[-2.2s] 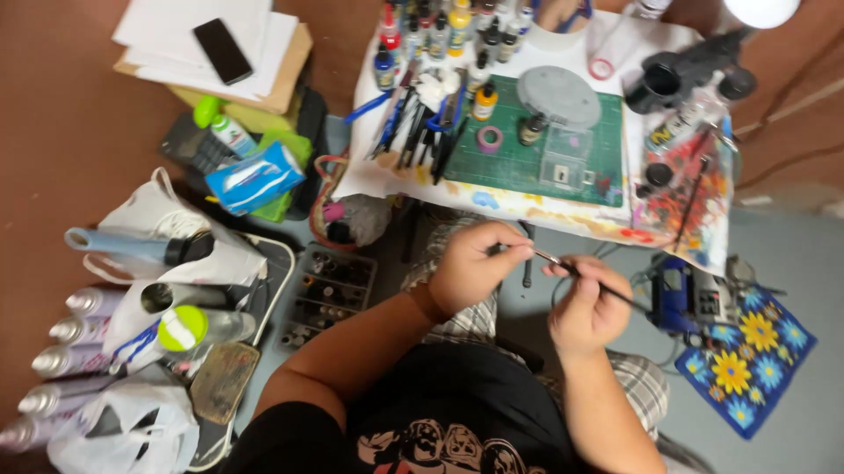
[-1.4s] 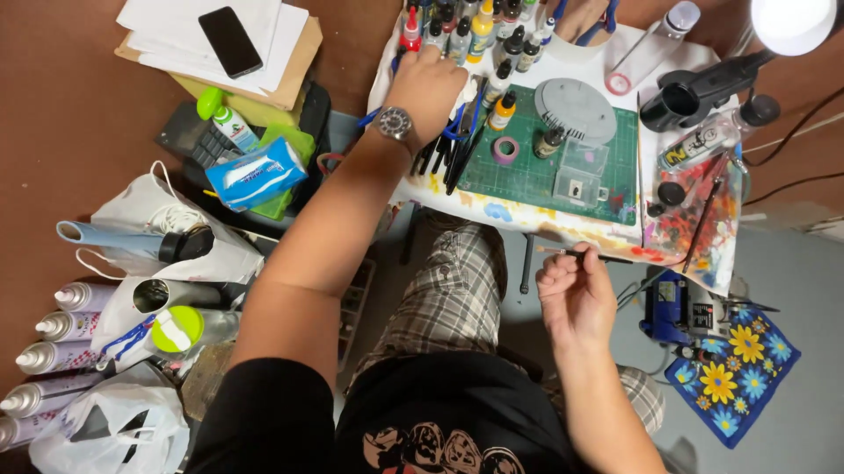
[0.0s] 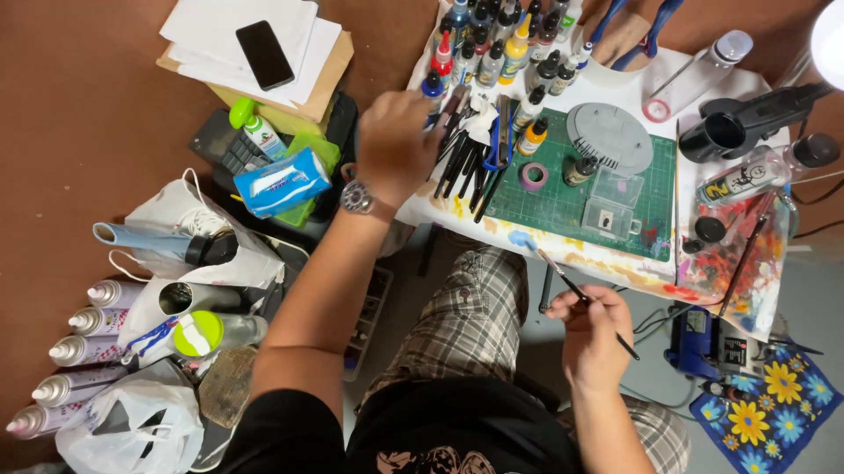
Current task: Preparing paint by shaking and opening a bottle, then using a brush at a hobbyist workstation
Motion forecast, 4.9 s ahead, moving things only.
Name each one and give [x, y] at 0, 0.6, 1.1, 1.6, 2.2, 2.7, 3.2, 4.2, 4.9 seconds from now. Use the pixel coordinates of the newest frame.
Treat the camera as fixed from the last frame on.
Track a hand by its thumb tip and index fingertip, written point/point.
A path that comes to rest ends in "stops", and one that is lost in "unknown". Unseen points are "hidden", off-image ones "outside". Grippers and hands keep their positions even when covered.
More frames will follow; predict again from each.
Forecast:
black paintbrush with white bristles: hidden hidden hidden hidden hidden [630, 252] [662, 309] [706, 409] [704, 402]
makeup brush with mauve handle: [446, 115] [427, 121] [433, 122] stops
left hand: [446, 128]/[431, 116] [436, 153]/[419, 132] [426, 139]/[427, 130] [433, 148]/[430, 131] [428, 139]/[429, 132] [556, 244]/[563, 239] [604, 299]/[617, 291] [627, 356]/[626, 357] [639, 346]/[642, 346]
right hand: [595, 303]/[586, 293] [464, 174]/[463, 154] [454, 144]/[454, 136] [461, 122]/[455, 128] [488, 121]/[491, 113] [620, 250]/[614, 243] [648, 303]/[638, 301] [689, 404]/[693, 395] [695, 397]/[694, 388]

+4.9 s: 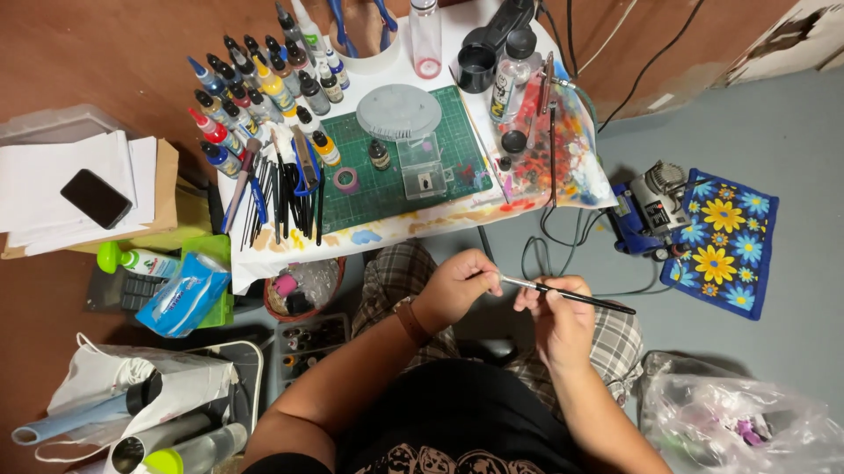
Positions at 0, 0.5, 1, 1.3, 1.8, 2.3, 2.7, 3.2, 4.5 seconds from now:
black paintbrush with white bristles: [563, 292] [566, 293] [593, 288] [618, 300] [691, 277] [612, 278] [568, 262] [547, 259] [499, 308]
clear plastic bottle with label: [425, 36] [425, 36] [425, 24] [417, 24] [481, 78] [505, 221] [512, 234] [510, 226] [479, 296]
left hand: [496, 275]/[501, 273] [509, 279]/[510, 289] [443, 34]/outside [439, 37]/[403, 14] [495, 96]/[496, 45] [505, 225]/[525, 192] [512, 240]/[532, 205] [516, 236]/[518, 204] [479, 307]/[483, 282]
right hand: [552, 293]/[549, 285] [569, 289]/[557, 285] [607, 293]/[599, 285] [641, 314]/[632, 305] [732, 305]/[728, 294] [640, 306]/[645, 291] [566, 270]/[571, 255] [548, 265]/[552, 251] [501, 313]/[510, 313]

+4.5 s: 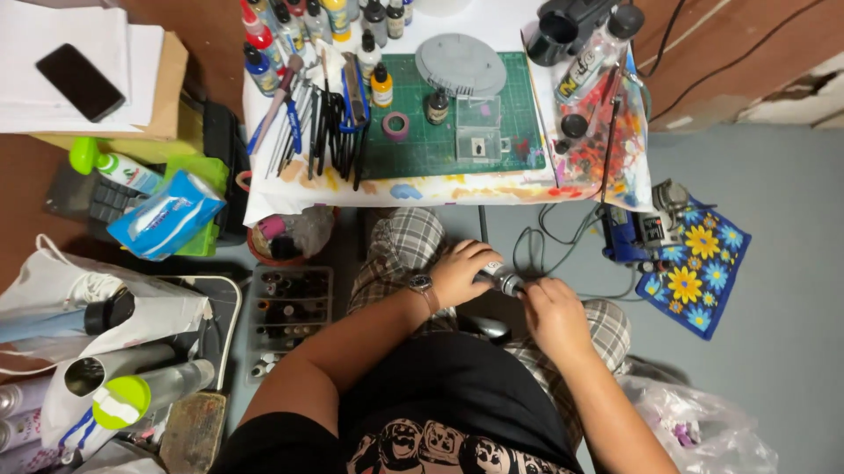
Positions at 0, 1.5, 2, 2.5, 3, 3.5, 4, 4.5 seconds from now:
right hand: [521, 294]/[529, 297] [516, 285]/[523, 289] [512, 287]/[525, 296] [518, 283]/[520, 278] [509, 286]/[513, 285] [517, 288]/[527, 294] [515, 289]/[526, 297] [513, 288]/[516, 283]

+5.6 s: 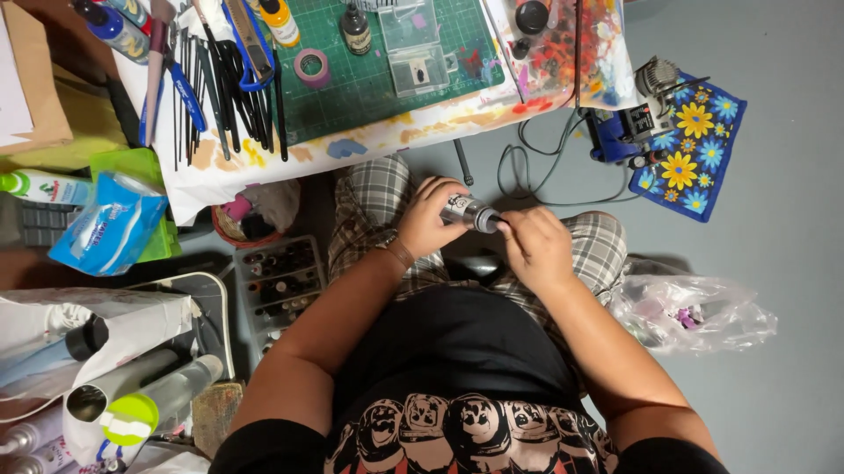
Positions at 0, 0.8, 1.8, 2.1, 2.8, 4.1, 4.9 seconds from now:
black paintbrush with white bristles: [500, 221] [495, 215] [490, 219] [489, 216] [495, 214] [520, 212] hidden
right hand: [502, 224]/[503, 217] [495, 226]/[499, 219] [492, 228]/[495, 222] [494, 224]/[497, 218] [499, 217]/[501, 213] [523, 211]/[525, 204] [526, 202]/[525, 199]

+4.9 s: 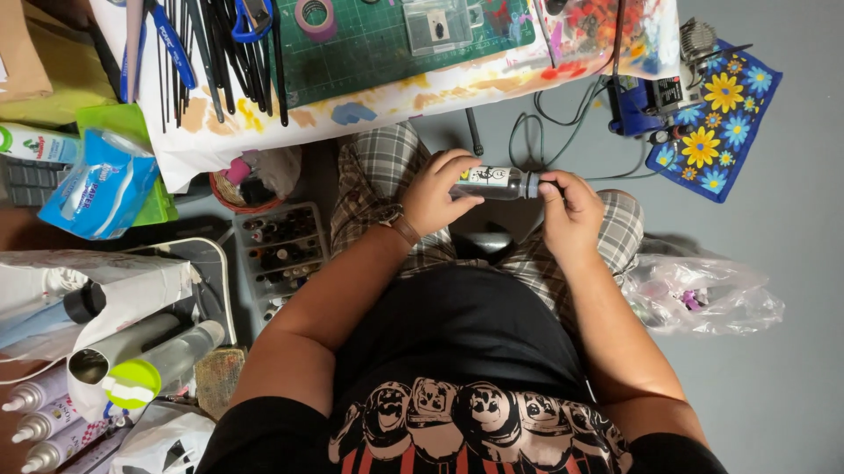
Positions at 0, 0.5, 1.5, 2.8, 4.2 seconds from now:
right hand: [544, 180]/[543, 177] [541, 179]/[540, 185] stops

